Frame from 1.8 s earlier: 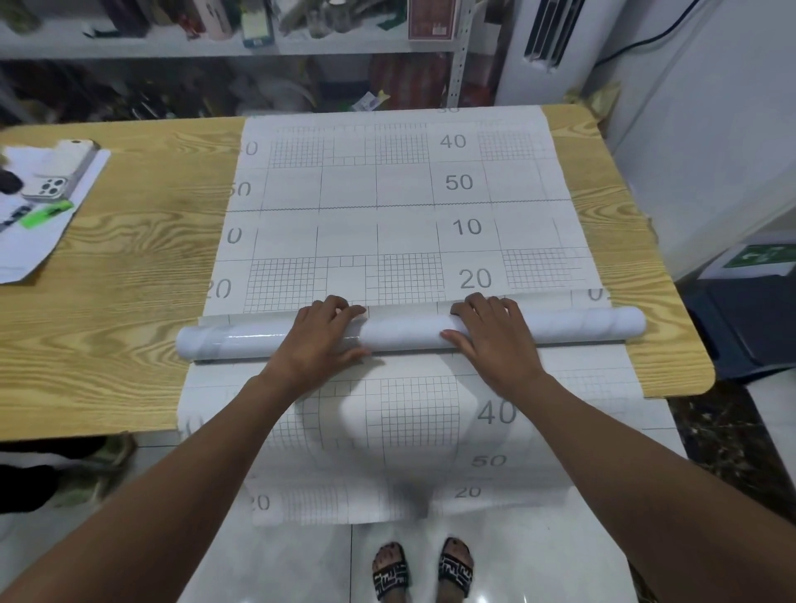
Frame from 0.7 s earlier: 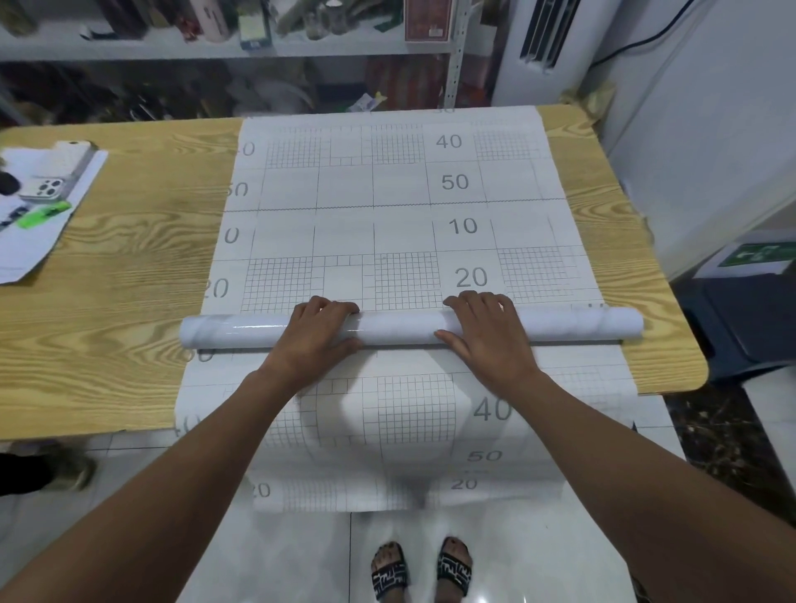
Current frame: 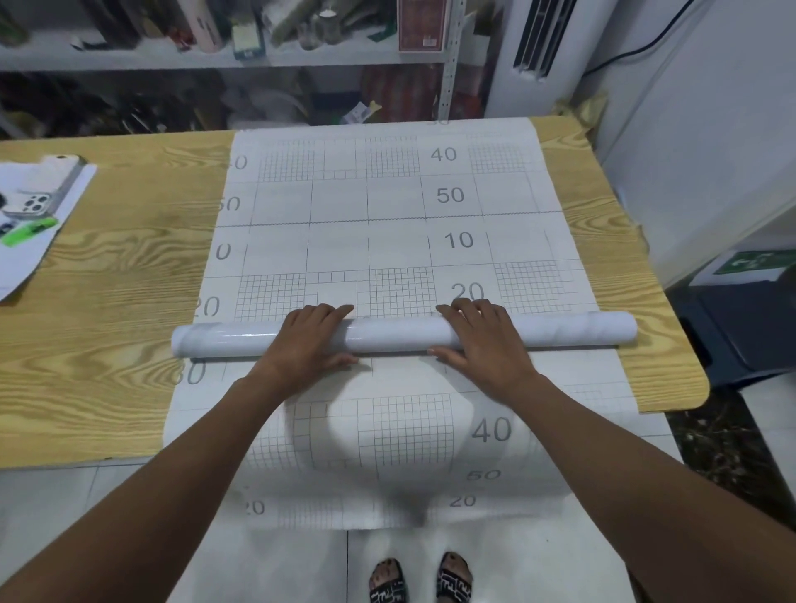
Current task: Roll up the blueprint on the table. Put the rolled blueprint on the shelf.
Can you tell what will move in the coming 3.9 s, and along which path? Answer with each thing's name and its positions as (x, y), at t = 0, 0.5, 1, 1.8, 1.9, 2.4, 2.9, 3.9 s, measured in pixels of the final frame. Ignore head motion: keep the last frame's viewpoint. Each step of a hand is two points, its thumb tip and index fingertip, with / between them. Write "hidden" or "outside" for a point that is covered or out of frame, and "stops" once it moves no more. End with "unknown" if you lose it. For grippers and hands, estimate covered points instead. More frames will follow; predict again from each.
glossy white rolled blueprint: (404, 334) (401, 325) (406, 267) outside hidden hidden hidden hidden
left hand: (360, 361)/(349, 309) (340, 344)/(350, 309) (342, 278)/(351, 244) outside unknown
right hand: (431, 342)/(447, 313) (430, 340)/(443, 309) (450, 288)/(461, 251) outside unknown

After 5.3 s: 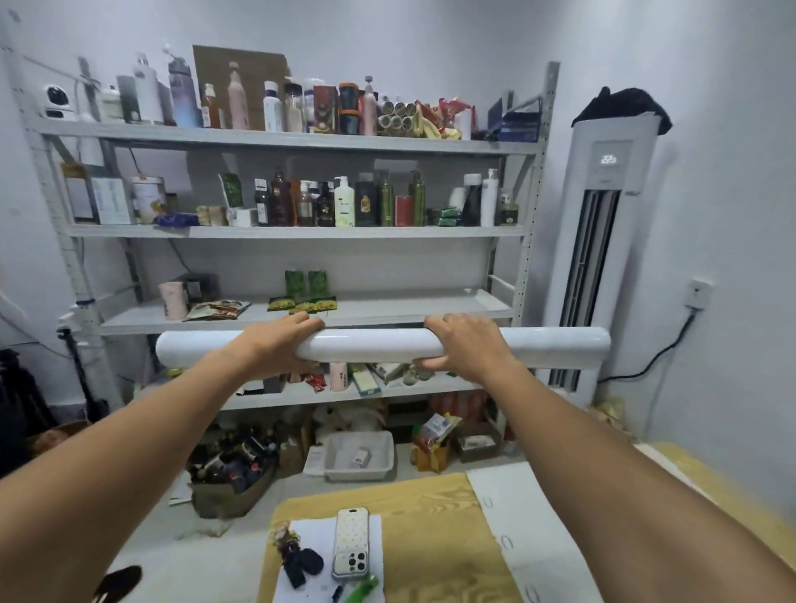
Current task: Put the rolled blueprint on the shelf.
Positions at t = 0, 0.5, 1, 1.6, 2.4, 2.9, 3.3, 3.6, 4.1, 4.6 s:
glossy white rolled blueprint: (383, 346) (321, 353) (308, 338) (296, 311) (292, 281) (319, 276) (354, 264) (368, 269) (391, 271) (405, 273)
left hand: (319, 367)/(326, 330) (255, 375)/(266, 339) (253, 352)/(265, 325) (253, 321)/(263, 302) (262, 285)/(268, 273) (295, 280)/(299, 270) (331, 266)/(335, 258) (346, 272)/(349, 264) (369, 276)/(372, 270) (384, 276)/(388, 269)
right hand: (416, 359)/(434, 325) (352, 369)/(374, 335) (326, 352)/(347, 327) (309, 321)/(327, 302) (303, 289)/(315, 276) (326, 282)/(338, 271) (360, 269)/(371, 262) (373, 273)/(383, 265) (396, 274)/(404, 267) (411, 276)/(419, 269)

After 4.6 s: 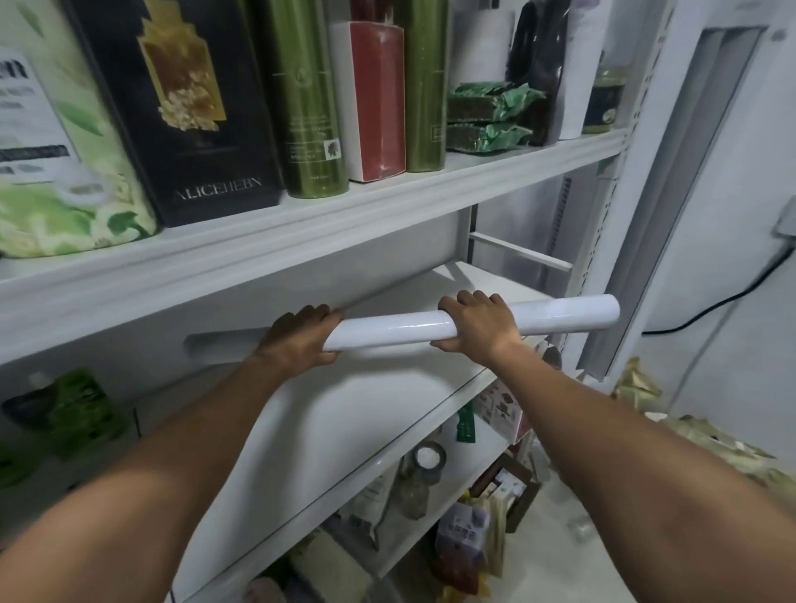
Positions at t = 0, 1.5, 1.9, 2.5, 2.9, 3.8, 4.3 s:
left hand: (336, 354)/(336, 324) (373, 373)/(366, 345) (376, 373)/(363, 349) (359, 364)/(350, 330) (367, 367)/(351, 326) (361, 352)/(350, 311) (392, 361)/(365, 319)
right hand: (433, 337)/(444, 306) (442, 337)/(438, 310) (432, 342)/(425, 320) (416, 333)/(407, 300) (415, 332)/(402, 298) (410, 329)/(394, 297) (419, 339)/(401, 304)

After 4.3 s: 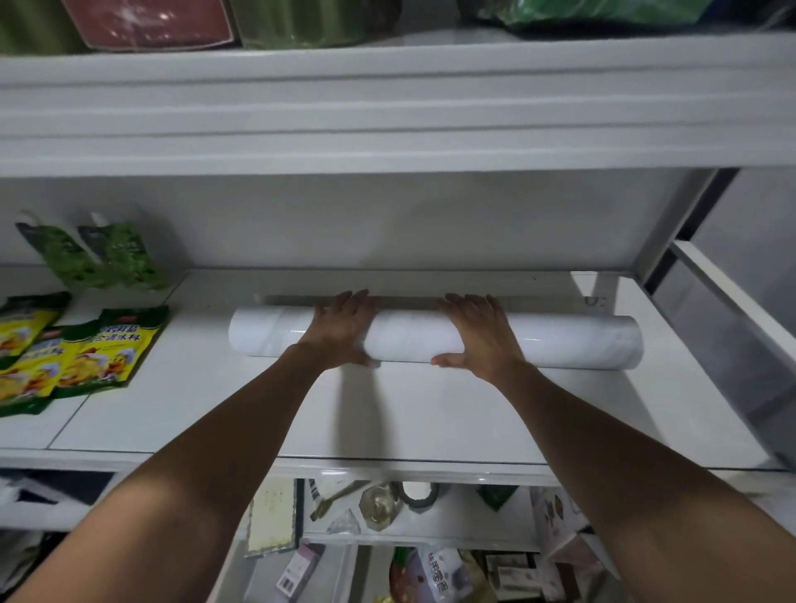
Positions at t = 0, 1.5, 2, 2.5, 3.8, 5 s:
glossy white rolled blueprint: (432, 337) (437, 307) (439, 312) (440, 310) (420, 324) (420, 324)
left hand: (377, 366)/(378, 296) (362, 321)/(370, 284) (368, 329)/(374, 283) (361, 323)/(366, 279) (306, 297)/(299, 202) unknown
right hand: (432, 359)/(441, 301) (462, 326)/(466, 291) (462, 331)/(472, 278) (467, 330)/(477, 279) (385, 300)/(406, 212) unknown

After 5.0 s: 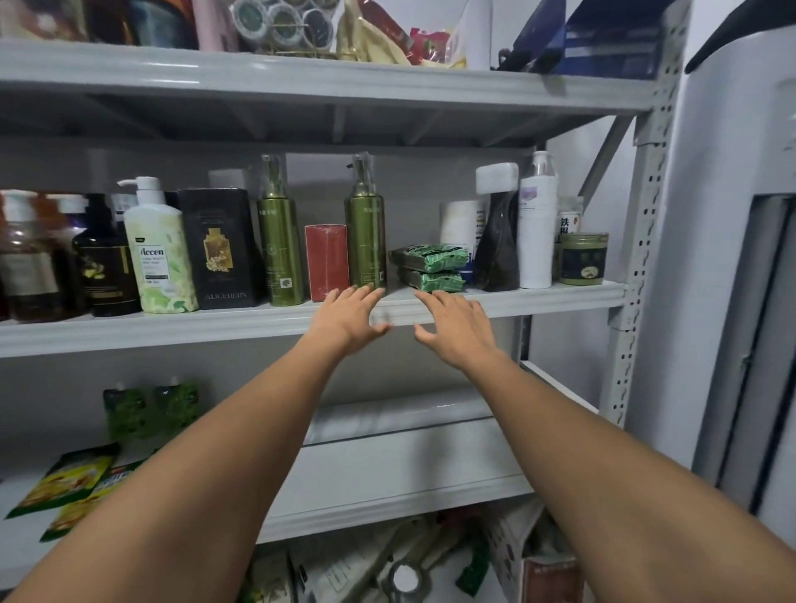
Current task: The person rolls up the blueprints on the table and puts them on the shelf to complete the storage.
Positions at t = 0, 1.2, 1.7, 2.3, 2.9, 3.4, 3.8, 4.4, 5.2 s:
left hand: (392, 318)/(384, 280) (633, 438)/(647, 361) unknown
right hand: (416, 322)/(417, 287) (716, 508)/(784, 439) unknown

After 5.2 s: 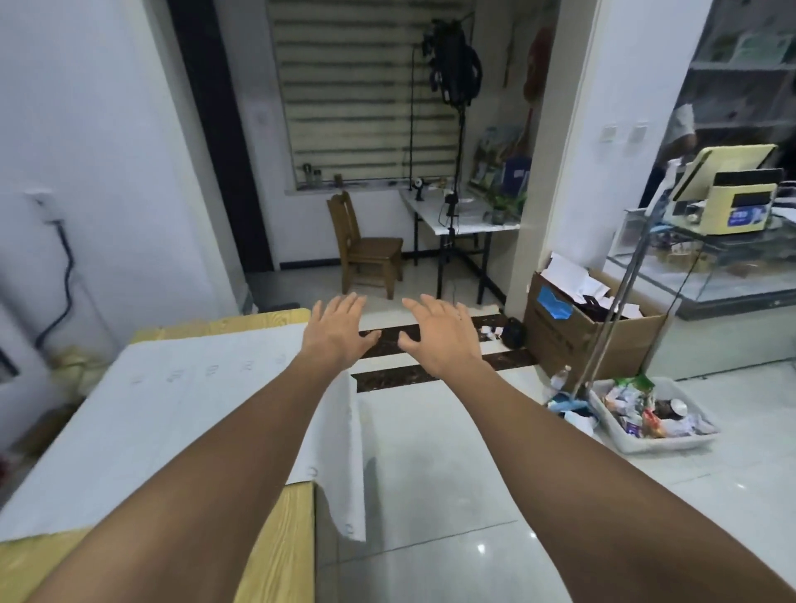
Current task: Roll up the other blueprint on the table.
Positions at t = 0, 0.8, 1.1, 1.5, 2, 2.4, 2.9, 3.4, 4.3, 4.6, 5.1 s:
white blueprint sheet with numbered grid: (168, 410) (168, 410) (168, 410) (168, 410) (168, 410) (168, 410) (168, 410) (168, 410) (206, 398) (198, 393) (182, 396)
left hand: (378, 325)/(362, 289) (372, 308)/(350, 286) (354, 280)/(334, 262) (320, 294)/(298, 280) (282, 295)/(255, 287) (266, 318)/(237, 315) (252, 369)/(224, 373) (247, 398)/(215, 405) (244, 407)/(220, 410) (260, 396)/(228, 411) (220, 413)/(203, 413)
right hand: (401, 327)/(407, 293) (399, 301)/(397, 275) (371, 274)/(368, 252) (334, 274)/(327, 256) (297, 279)/(282, 266) (276, 305)/(256, 294) (249, 339)/(228, 332) (240, 373)/(220, 369) (234, 394)/(212, 389) (229, 390)/(209, 386) (257, 383)/(237, 387)

